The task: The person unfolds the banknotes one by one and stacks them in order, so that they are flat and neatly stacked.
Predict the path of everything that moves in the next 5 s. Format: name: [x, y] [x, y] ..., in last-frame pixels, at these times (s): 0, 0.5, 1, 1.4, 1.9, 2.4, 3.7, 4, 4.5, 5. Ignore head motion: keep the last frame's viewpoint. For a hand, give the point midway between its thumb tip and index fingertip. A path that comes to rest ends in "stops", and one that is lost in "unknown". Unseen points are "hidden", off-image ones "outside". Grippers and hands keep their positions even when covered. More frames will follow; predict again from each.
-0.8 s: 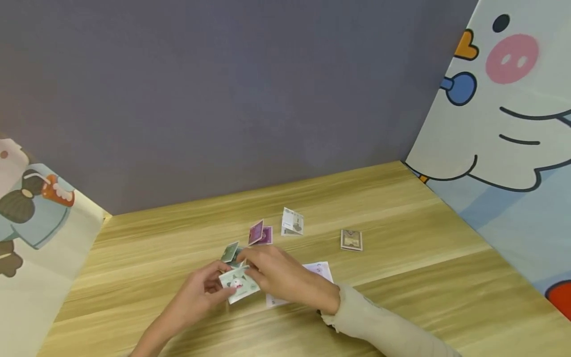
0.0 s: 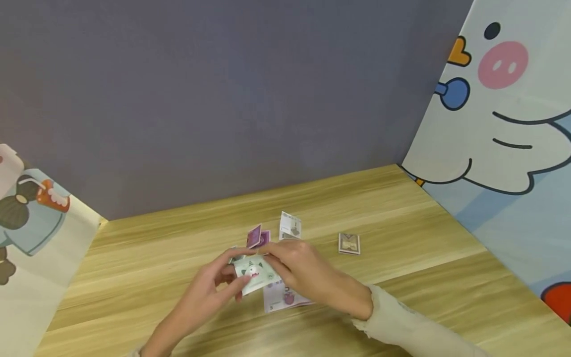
pale green 2 banknote: [256, 274] [274, 270] [274, 267] [288, 269] [293, 284] stops
left hand: [253, 269] [267, 279] [266, 267] [265, 268] [270, 287] [273, 291] [280, 299] [284, 300] stops
right hand: [261, 259] [287, 257] [304, 251] [313, 254] [314, 269] [314, 272] [312, 275] [304, 288] [301, 295] [302, 294]

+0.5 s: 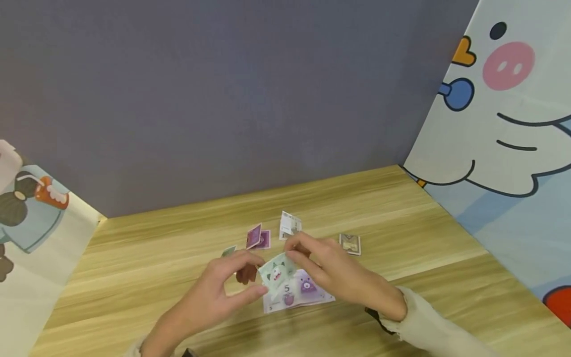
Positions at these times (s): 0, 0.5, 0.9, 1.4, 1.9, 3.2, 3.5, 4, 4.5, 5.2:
pale green 2 banknote: [276, 272] [275, 268] [289, 270] [294, 285] stops
left hand: [268, 280] [267, 268] [265, 268] [270, 287] [273, 291] [280, 300] [285, 301] stops
right hand: [288, 258] [305, 252] [314, 255] [314, 270] [315, 272] [312, 275] [304, 288] [301, 296] stops

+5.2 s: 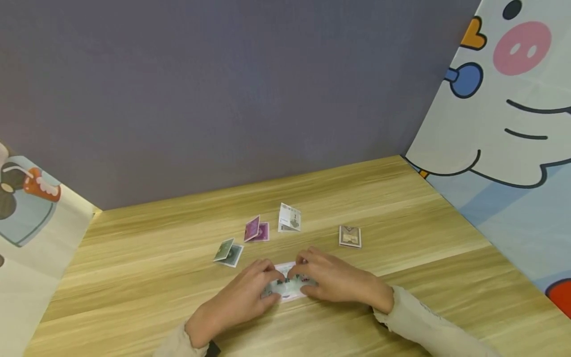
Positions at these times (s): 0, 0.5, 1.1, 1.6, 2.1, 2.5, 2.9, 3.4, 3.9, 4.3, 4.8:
white-grey 1 banknote: [290, 217] [290, 217] [290, 217] [290, 217] [286, 225] [288, 228] [291, 229] [291, 229] [292, 221] [283, 223] [283, 241]
left hand: [284, 292] [282, 285] [282, 248] [289, 239] [291, 251] [293, 256] [297, 262] [297, 261] [287, 239] [270, 220] [270, 240]
right hand: [297, 288] [301, 273] [305, 227] [300, 215] [297, 225] [296, 225] [296, 225] [294, 223] [295, 214] [288, 216] [288, 233]

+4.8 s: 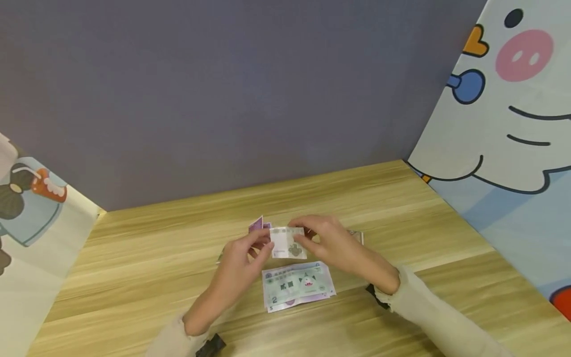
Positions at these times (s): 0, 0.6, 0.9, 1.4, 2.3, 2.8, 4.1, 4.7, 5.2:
white-grey 1 banknote: [288, 243] [288, 259] [293, 264] [302, 276] [296, 286] [297, 280] stops
left hand: [275, 242] [273, 256] [271, 260] [274, 277] [285, 292] [286, 295] [284, 290] [277, 280] [249, 246]
right hand: [293, 235] [300, 252] [302, 256] [302, 269] [301, 278] [302, 287] [300, 285] [300, 270] [282, 250]

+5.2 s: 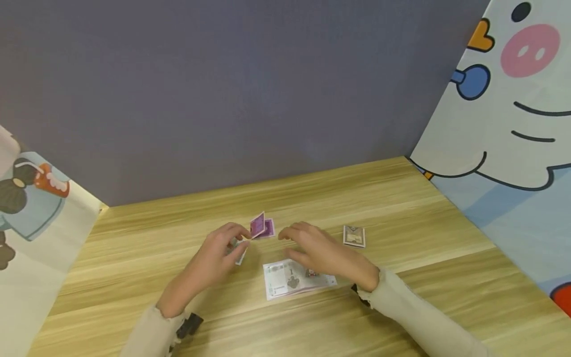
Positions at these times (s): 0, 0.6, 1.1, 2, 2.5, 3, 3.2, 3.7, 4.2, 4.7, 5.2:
magenta banknote: [261, 227] [261, 227] [263, 234] [270, 220] [271, 211] [268, 201] [266, 198] [263, 197] [265, 196] [270, 198] [279, 217]
left hand: [251, 242] [259, 221] [261, 233] [270, 213] [268, 203] [263, 196] [260, 195] [258, 192] [260, 191] [263, 192] [269, 203]
right hand: [283, 247] [266, 223] [273, 229] [278, 219] [279, 209] [278, 197] [280, 191] [279, 195] [279, 195] [276, 195] [282, 213]

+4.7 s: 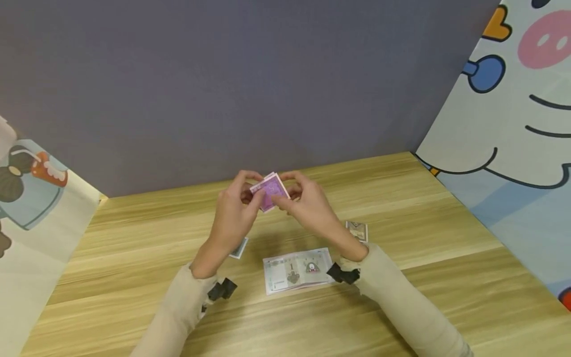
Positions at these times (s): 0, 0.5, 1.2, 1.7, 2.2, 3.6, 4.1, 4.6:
magenta banknote: [270, 192] [279, 212] [296, 239] [295, 247] [296, 263] [296, 273] stops
left hand: [264, 186] [269, 197] [268, 234] [269, 247] [272, 263] [288, 288] [293, 284] [294, 281]
right hand: [277, 190] [283, 209] [313, 234] [318, 245] [318, 254] [307, 277] stops

